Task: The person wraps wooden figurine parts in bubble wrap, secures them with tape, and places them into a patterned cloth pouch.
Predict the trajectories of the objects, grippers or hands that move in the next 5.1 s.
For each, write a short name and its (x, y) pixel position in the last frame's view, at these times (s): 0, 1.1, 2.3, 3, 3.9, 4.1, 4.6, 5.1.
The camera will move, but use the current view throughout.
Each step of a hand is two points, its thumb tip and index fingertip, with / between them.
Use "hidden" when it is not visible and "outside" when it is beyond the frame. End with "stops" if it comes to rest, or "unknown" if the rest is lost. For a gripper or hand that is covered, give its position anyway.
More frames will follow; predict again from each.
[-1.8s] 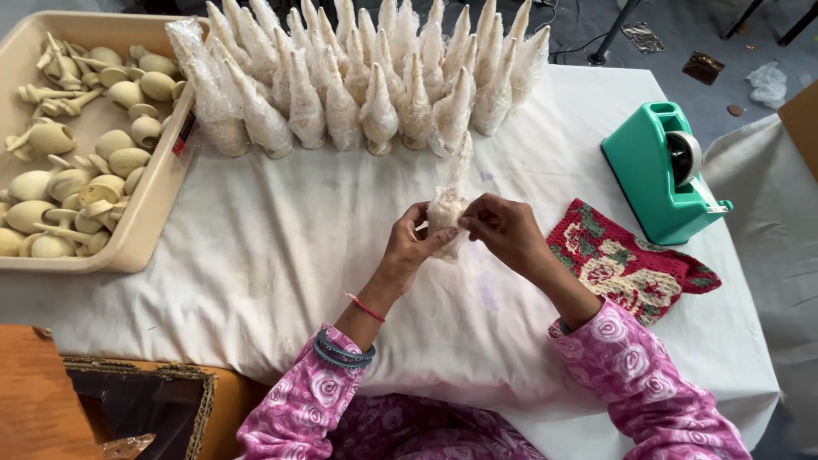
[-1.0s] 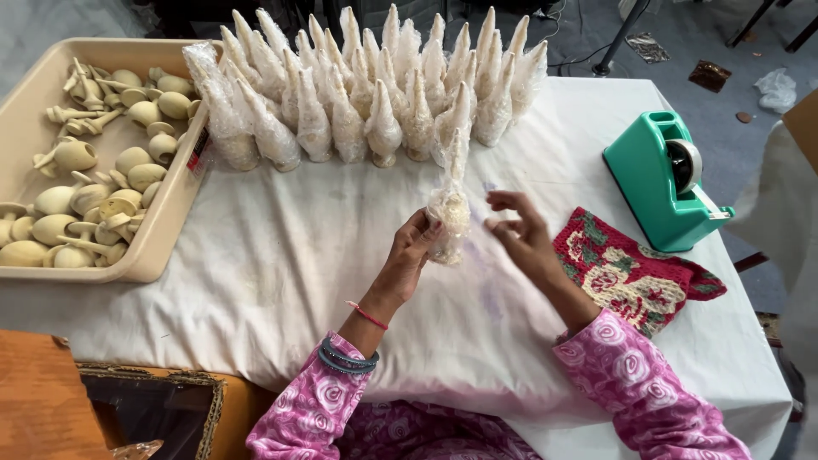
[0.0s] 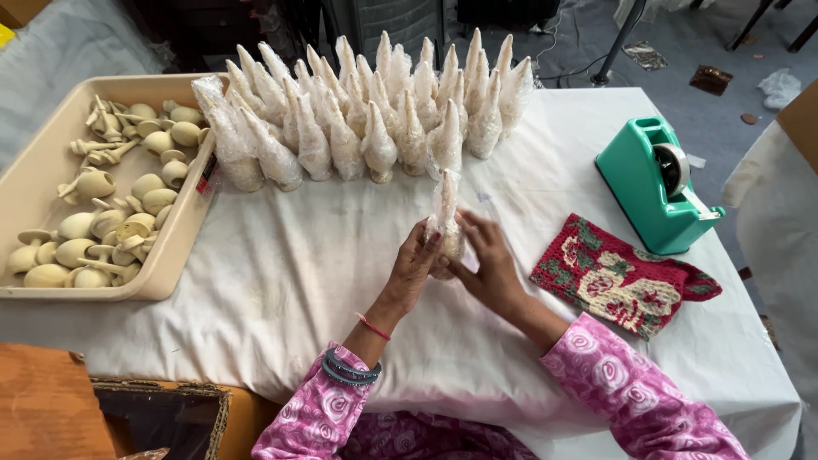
bubble-wrapped wooden figurine: (445, 227) (470, 243) (454, 236) (470, 185) (570, 72) (560, 62) (552, 56) (549, 54)
left hand: (438, 232)/(447, 222) (479, 246)/(464, 206) (461, 230)/(462, 224) (445, 216)/(432, 179) (455, 238)/(451, 222) (456, 239)/(454, 224) (459, 246)/(457, 228) (459, 246)/(458, 228)
right hand: (443, 261)/(463, 208) (484, 221)/(483, 217) (469, 231)/(466, 205) (480, 217)/(486, 186) (557, 100)/(580, 83) (545, 93)/(566, 75) (534, 94)/(554, 75) (532, 98)/(548, 79)

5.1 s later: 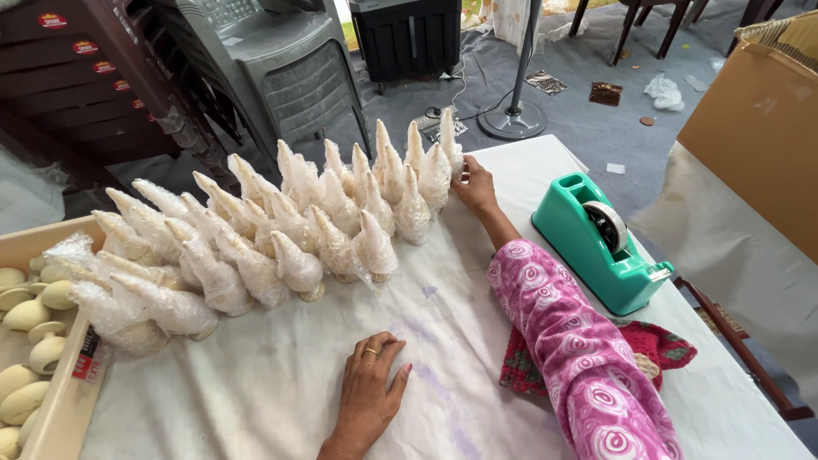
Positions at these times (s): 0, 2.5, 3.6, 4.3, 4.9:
red floral knitted cloth: (537, 363) (537, 363) (537, 363) (427, 353) (435, 369)
left hand: (408, 369)/(403, 346) outside (497, 368)/(473, 332) (461, 365)/(448, 339) (465, 367)/(445, 330)

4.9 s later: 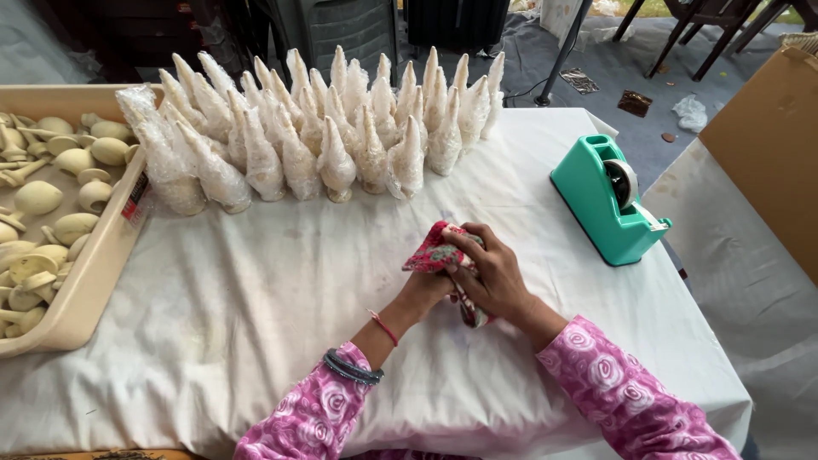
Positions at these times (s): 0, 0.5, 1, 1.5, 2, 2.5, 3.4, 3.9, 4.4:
red floral knitted cloth: (447, 259) (488, 237) (476, 251) (467, 274) (480, 287) (480, 275) (487, 265) (465, 283) (475, 279)
round hollow wooden base: hidden (472, 236) (463, 239) (457, 239) (451, 239) (469, 240) (455, 227) (448, 219) (456, 219)
left hand: (471, 272)/(457, 243) (456, 235)/(463, 253) (462, 241)/(447, 236) (422, 222)/(436, 244) (447, 229)/(442, 231) (457, 233)/(447, 227) (461, 236)/(455, 213) (461, 235)/(450, 213) (465, 234)/(456, 205)
right hand: (453, 256)/(452, 234) (495, 214)/(482, 222) (472, 233)/(472, 219) (450, 274)/(442, 245) (472, 278)/(454, 252) (493, 222)/(471, 229) (485, 223)/(479, 230) (453, 253)/(453, 230) (461, 249)/(460, 228)

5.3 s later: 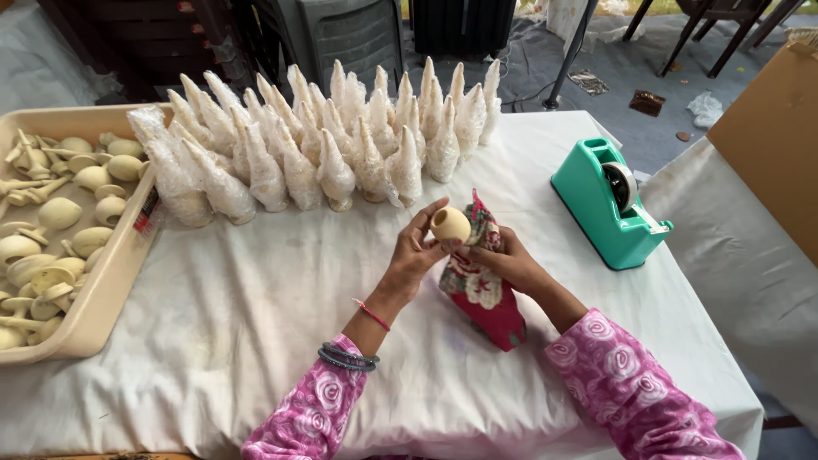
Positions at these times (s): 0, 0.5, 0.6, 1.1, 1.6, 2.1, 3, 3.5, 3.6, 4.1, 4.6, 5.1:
red floral knitted cloth: (482, 281) (500, 252) (497, 255) (491, 275) (486, 284) (488, 281) (488, 274) (475, 274) (481, 269) (481, 278) stops
round hollow wooden base: (450, 226) (448, 227) (446, 231) (456, 244) (450, 250) (456, 243) (463, 231) (456, 218) (463, 221) (482, 213) (468, 225) (461, 226)
left hand: (459, 240)/(451, 208) (468, 243)/(451, 213) (466, 245)/(445, 217) (451, 243)/(453, 235) (423, 226)/(447, 243) (435, 225)/(451, 231) (459, 235)/(451, 208) (466, 235)/(453, 203) (471, 237)/(458, 203) (481, 228)/(480, 202) (477, 232)/(461, 190) (477, 233)/(456, 191)
right hand: (462, 252)/(456, 238) (495, 219)/(492, 217) (499, 224)/(498, 213) (470, 254)/(463, 228) (464, 261)/(466, 238) (464, 260)/(470, 236) (473, 244)/(476, 220) (480, 223)/(472, 210) (484, 219)/(470, 214) (484, 227)/(470, 222) (472, 250)/(474, 227) (473, 249)/(475, 227)

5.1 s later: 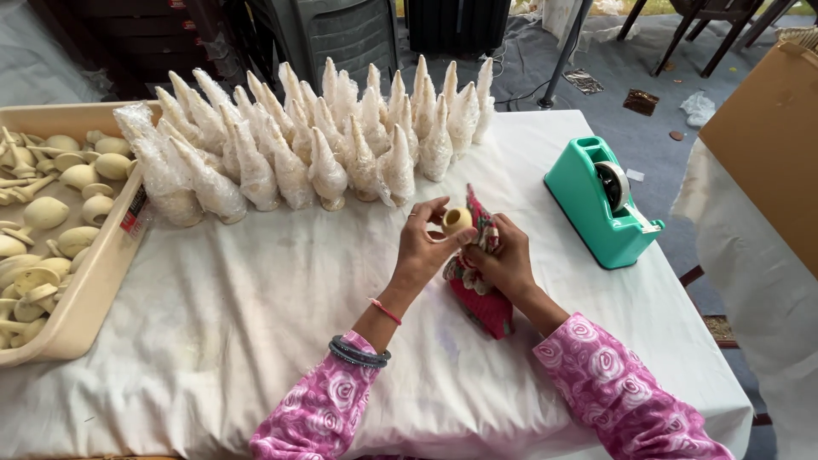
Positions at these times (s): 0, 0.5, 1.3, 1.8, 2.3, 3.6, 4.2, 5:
red floral knitted cloth: (479, 275) (480, 275) (473, 270) (477, 286) (482, 278) (457, 298) (457, 298) (444, 321)
round hollow wooden base: (456, 225) (467, 220) (453, 214) (467, 220) (473, 220) stops
left hand: (472, 232)/(451, 190) (470, 234)/(446, 188) (457, 226)/(437, 187) (468, 230)/(445, 179) (475, 234)/(465, 193) (365, 186)/(334, 158) (50, 274)/outside (351, 198)/(355, 196)
right hand: (468, 249)/(470, 226) (468, 243)/(474, 220) (487, 219)/(480, 209) (476, 222)/(456, 228) (496, 221)/(485, 220) (460, 246)/(477, 211) (466, 248)/(480, 205) (424, 322)/(406, 284)

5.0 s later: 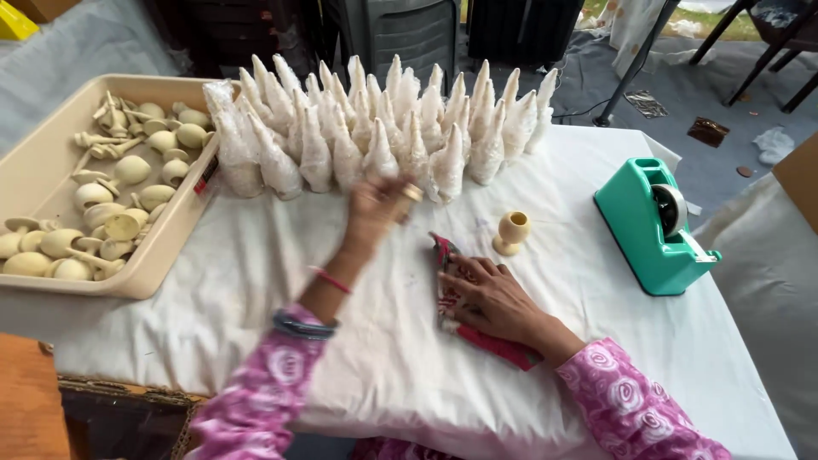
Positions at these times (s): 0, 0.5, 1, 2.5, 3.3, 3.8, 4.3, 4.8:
red floral knitted cloth: (476, 310) (496, 287) (498, 290) (501, 298) stops
pointed wooden spire top: (406, 198) (459, 230) (480, 231) (555, 197) (538, 200) (535, 198) (535, 194) (540, 201)
left hand: (402, 183)/(406, 183) (459, 232)/(469, 216) (486, 236)/(483, 213) (527, 234)/(508, 184) (539, 240)/(520, 212) (539, 237)/(520, 212) (537, 241)/(518, 210) (539, 244)/(515, 218)
right hand: (456, 309)/(443, 270) (501, 260)/(496, 238) (496, 261)/(491, 225) (539, 206)/(540, 194) (525, 211)/(525, 203) (521, 209)/(526, 204) (533, 206)/(526, 187) (526, 213)/(512, 209)

